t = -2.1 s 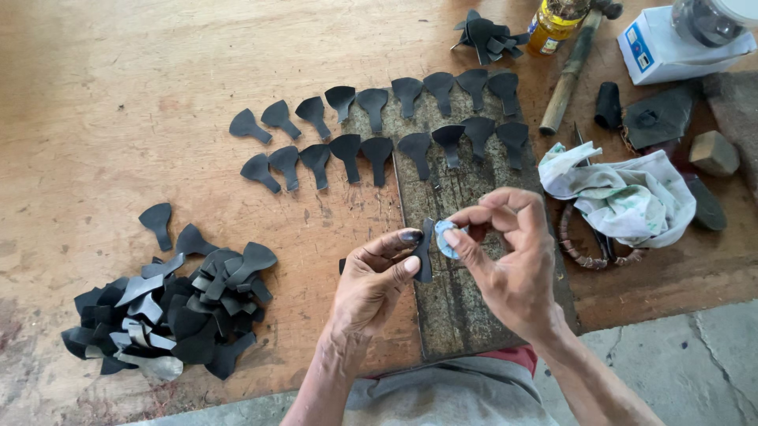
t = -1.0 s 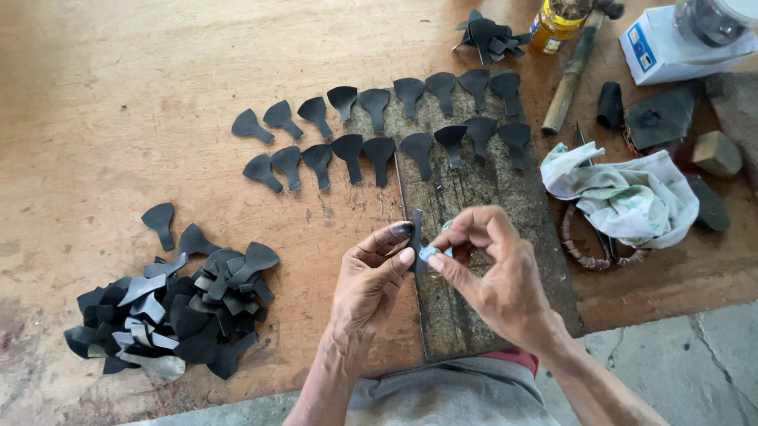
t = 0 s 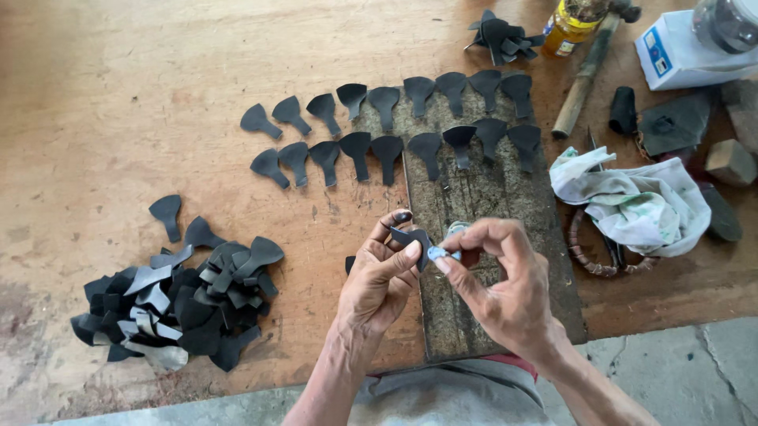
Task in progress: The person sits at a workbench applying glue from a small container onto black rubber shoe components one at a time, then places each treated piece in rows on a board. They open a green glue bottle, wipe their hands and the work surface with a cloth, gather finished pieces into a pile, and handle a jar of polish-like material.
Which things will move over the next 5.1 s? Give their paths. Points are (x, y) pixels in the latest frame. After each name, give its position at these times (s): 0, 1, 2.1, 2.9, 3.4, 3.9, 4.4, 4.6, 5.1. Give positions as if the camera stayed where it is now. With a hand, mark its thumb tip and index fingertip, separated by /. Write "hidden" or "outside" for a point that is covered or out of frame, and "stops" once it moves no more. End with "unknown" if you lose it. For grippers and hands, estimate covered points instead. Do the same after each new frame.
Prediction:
black fan-shaped rubber piece: (415, 244) (416, 236) (417, 245) (412, 236) (373, 217) (385, 209) stops
black fan-shaped rubber piece: (349, 265) (349, 265) (349, 265) (349, 265) (349, 265) (360, 258) (365, 252) (377, 234) (427, 234)
small blue sponge applicator: (437, 253) (441, 243) (431, 243) (426, 247) (474, 250) (466, 240) (458, 234) (461, 229) (452, 213)
left hand: (413, 247)/(405, 214) (413, 242)/(410, 208) (406, 240)/(406, 215) (403, 234)/(399, 209) (366, 216)/(361, 199) (354, 269)/(358, 237) (375, 266)/(370, 256) (388, 265)/(383, 241) (419, 251)/(421, 227)
right hand: (444, 260)/(466, 236) (449, 251)/(474, 230) (437, 251)/(462, 228) (435, 257)/(455, 236) (485, 258)/(504, 236) (453, 245)/(467, 227) (450, 241)/(458, 225) (459, 237)/(467, 217) (460, 220)/(486, 196)

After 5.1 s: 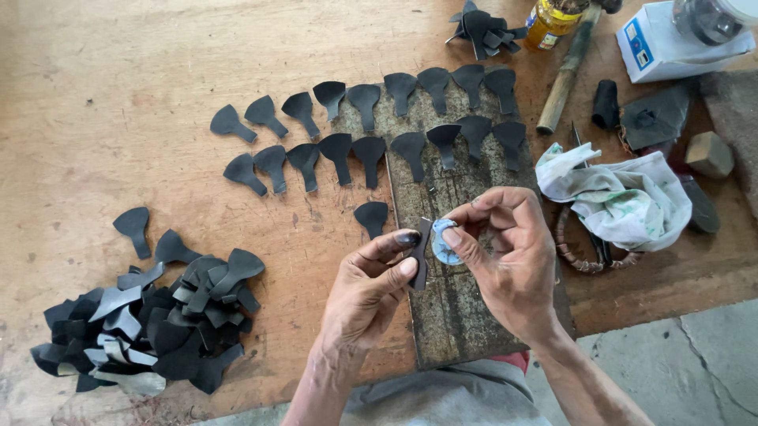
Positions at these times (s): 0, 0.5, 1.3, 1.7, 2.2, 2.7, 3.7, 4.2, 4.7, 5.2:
black fan-shaped rubber piece: (419, 254) (432, 254) (426, 248) (419, 242) (410, 250) (406, 242) (419, 245) (423, 259) (419, 254) (414, 247)
small blue sponge applicator: (443, 226) (441, 226) (442, 253) (438, 260) (437, 249) (424, 262) (442, 262) (449, 242) (440, 242) (435, 252)
left hand: (409, 264)/(410, 238) (419, 261)/(421, 235) (414, 254)/(410, 231) (408, 249)/(397, 228) (414, 253)/(393, 207) (405, 242)/(389, 209) (411, 248)/(410, 216) (418, 251)/(420, 218) (412, 246)/(413, 218) (410, 241)/(409, 214)
right hand: (452, 234)/(478, 207) (457, 235)/(486, 212) (454, 264)/(475, 239) (450, 273)/(472, 250) (453, 263)/(481, 233) (433, 273)/(460, 249) (454, 273)/(479, 243) (460, 254)/(485, 225) (452, 259)/(476, 234) (445, 263)/(467, 237)

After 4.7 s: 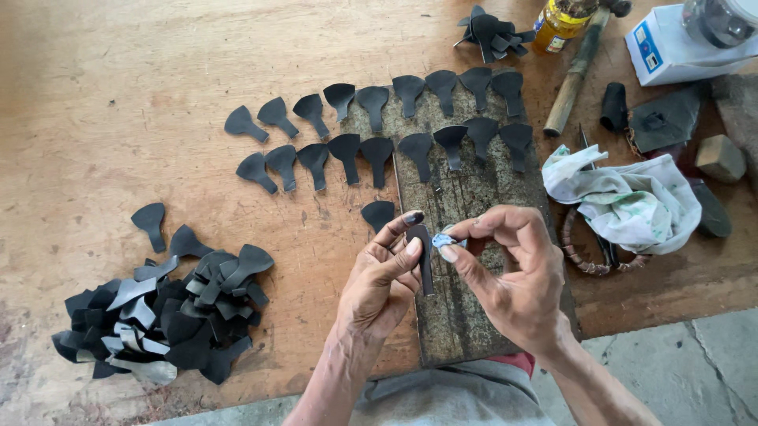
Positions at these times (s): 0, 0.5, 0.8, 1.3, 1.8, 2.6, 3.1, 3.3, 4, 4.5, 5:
black fan-shaped rubber piece: (422, 252) (417, 245) (419, 248) (416, 240) (341, 229) stops
small blue sponge applicator: (443, 240) (438, 250) (442, 242) (430, 265) (466, 250) (494, 236) (504, 235) stops
green Mountain Dew bottle: hidden hidden hidden hidden hidden hidden outside outside outside outside (618, 167)
left hand: (414, 243)/(416, 216) (412, 237)/(412, 212) (413, 239)/(411, 214) (408, 235)/(403, 207) (339, 227)/(327, 198) (430, 195)/(427, 154) (569, 77)/(593, 19) outside outside outside (527, 244)/(543, 185)
right hand: (452, 254)/(476, 230) (445, 258)/(467, 233) (446, 252)/(470, 228) (439, 272)/(456, 253) (464, 262)/(463, 245) (500, 241)/(500, 224) (573, 192)/(574, 176) outside outside outside (680, 122)/(681, 161)

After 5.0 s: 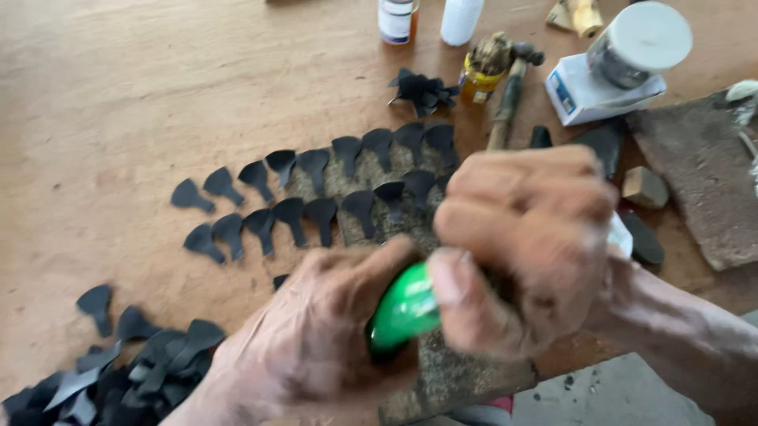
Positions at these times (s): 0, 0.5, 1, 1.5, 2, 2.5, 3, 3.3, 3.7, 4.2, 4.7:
small clear plastic glue cup: (398, 297) (398, 297) (398, 297) (398, 297) (398, 297) (411, 282) (446, 227) (445, 232) (441, 237) (430, 242) (433, 229)
green Mountain Dew bottle: (405, 308) outside (315, 415) (313, 425) (298, 411) (312, 383) (361, 333) (376, 320) (377, 313) (384, 306) (380, 298)
gray bottle cap: (524, 93) (297, 398) (322, 395) (394, 293) (414, 260) stops
left hand: (406, 335)/(414, 276) outside/(313, 399) outside/(346, 394) outside/(353, 412) (345, 422)/(338, 393) (357, 391)/(341, 372) (382, 350)/(364, 335) (389, 340)/(374, 323) (391, 334)/(376, 316) (396, 331)/(379, 308) (393, 325)/(374, 304)
right hand: (446, 268)/(496, 271) outside outside/(292, 383) (400, 327)/(378, 299) (408, 338)/(391, 269) (397, 333)/(392, 280) (419, 306)/(406, 237) (421, 309)/(397, 252) (421, 301)/(392, 267) (428, 313)/(377, 279) (399, 317)/(350, 282)

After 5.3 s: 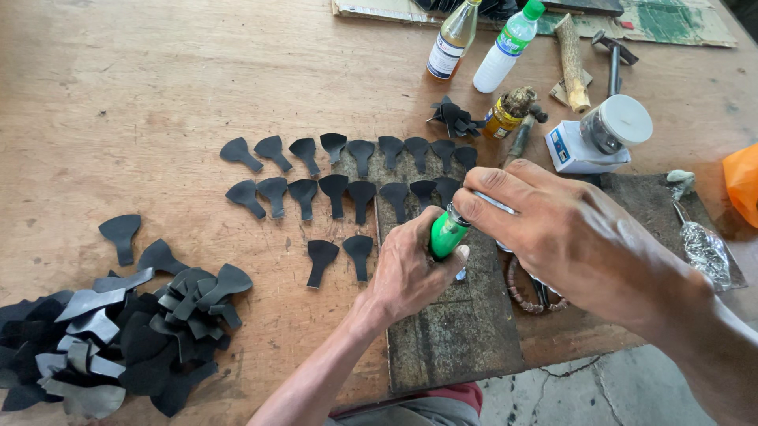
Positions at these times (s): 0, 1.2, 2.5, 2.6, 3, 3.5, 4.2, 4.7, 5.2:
small blue sponge applicator: (461, 273) (461, 273) (447, 299) (420, 313) (405, 307) hidden hidden hidden hidden
small clear plastic glue cup: (483, 204) (491, 286) (421, 312) (418, 308) (412, 315) (422, 313) (424, 312) (429, 311) (431, 313)
green Mountain Dew bottle: (447, 234) (427, 255) stops
left hand: (462, 253)/(446, 234) (472, 290)/(448, 203) (402, 332)/(406, 303) (401, 333)/(405, 301) (397, 334)/(404, 303) (394, 346)/(413, 308) (393, 348)/(414, 306) (400, 348)/(423, 308) (405, 345)/(426, 307)
right hand: (507, 225)/(461, 193) (488, 317)/(485, 263) (454, 302)/(457, 292) (432, 319)/(435, 306) (418, 315)/(415, 300) (421, 328)/(416, 309) (425, 328)/(419, 313) (450, 332)/(432, 320) (449, 331)/(432, 322)

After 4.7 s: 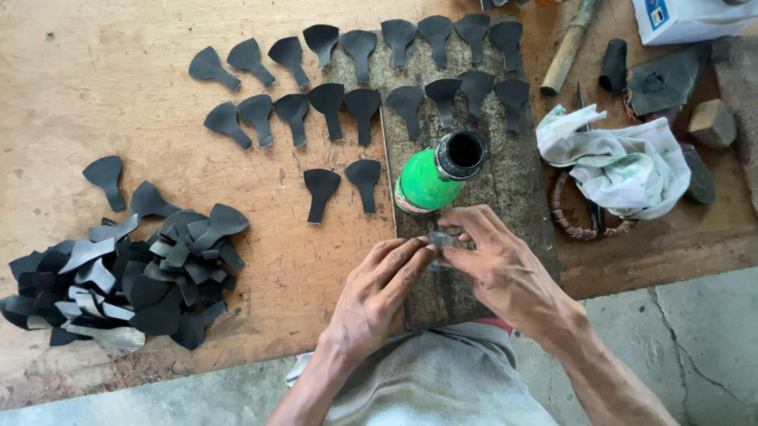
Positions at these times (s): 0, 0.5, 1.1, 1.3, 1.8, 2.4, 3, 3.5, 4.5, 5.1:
small blue sponge applicator: hidden hidden hidden (464, 250) (521, 196) (480, 141) (466, 141) (474, 139) (418, 254) (434, 247)
small clear plastic glue cup: (438, 247) (440, 250) (441, 249) (438, 253) (436, 255) (423, 256) (415, 257) (413, 258) (417, 278) (432, 265)
left hand: (406, 288)/(429, 245) (412, 284)/(433, 244) (415, 282)/(436, 240) (407, 274)/(427, 238) (421, 269)/(422, 236) (408, 272)/(406, 235) (401, 272)/(400, 237) (397, 273)/(395, 237) (400, 299)/(402, 268) (406, 294)/(420, 252)
right hand: (468, 266)/(446, 255) (466, 266)/(446, 257) (470, 258)/(448, 256) (480, 257)/(467, 246) (552, 206)/(539, 181) (512, 147)/(462, 125) (491, 142)/(456, 122) (476, 139)/(468, 132) (427, 267)/(434, 250) (443, 261)/(447, 238)

